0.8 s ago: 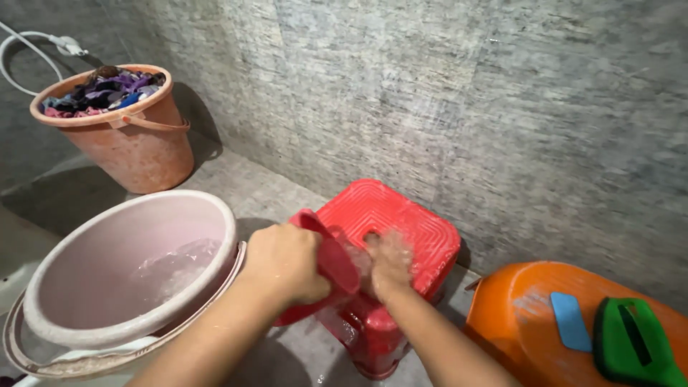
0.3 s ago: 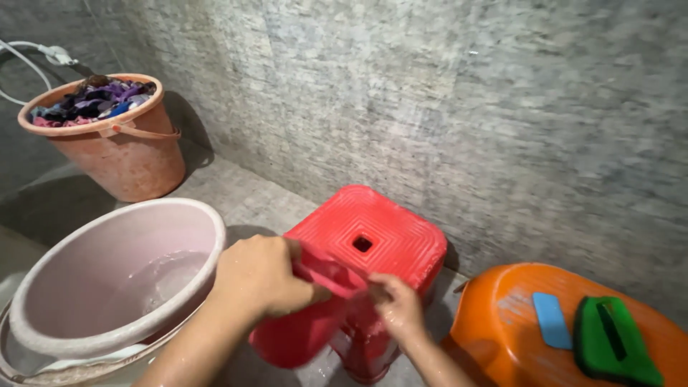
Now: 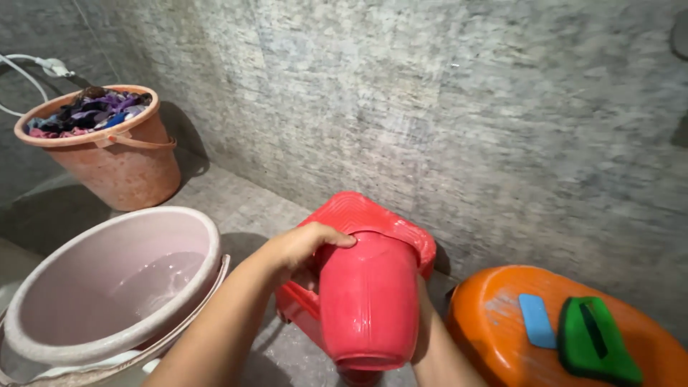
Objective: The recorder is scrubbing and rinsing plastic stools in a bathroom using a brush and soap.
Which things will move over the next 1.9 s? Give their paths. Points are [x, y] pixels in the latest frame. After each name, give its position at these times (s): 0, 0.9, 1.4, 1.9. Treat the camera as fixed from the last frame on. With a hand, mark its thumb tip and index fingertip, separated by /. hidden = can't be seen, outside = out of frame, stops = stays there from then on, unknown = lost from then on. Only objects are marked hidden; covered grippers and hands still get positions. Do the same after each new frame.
red plastic mug: [369, 300] [389, 310] [473, 315] [462, 330]
red plastic stool: [357, 228] [357, 228] [366, 243] [279, 213]
left hand: [347, 242]/[343, 258] [387, 292]/[373, 286] [384, 278]/[361, 243] [302, 250]/[288, 228]
right hand: [383, 265]/[370, 268] [416, 237]/[397, 249] [516, 260]/[490, 270] [500, 298]/[506, 314]

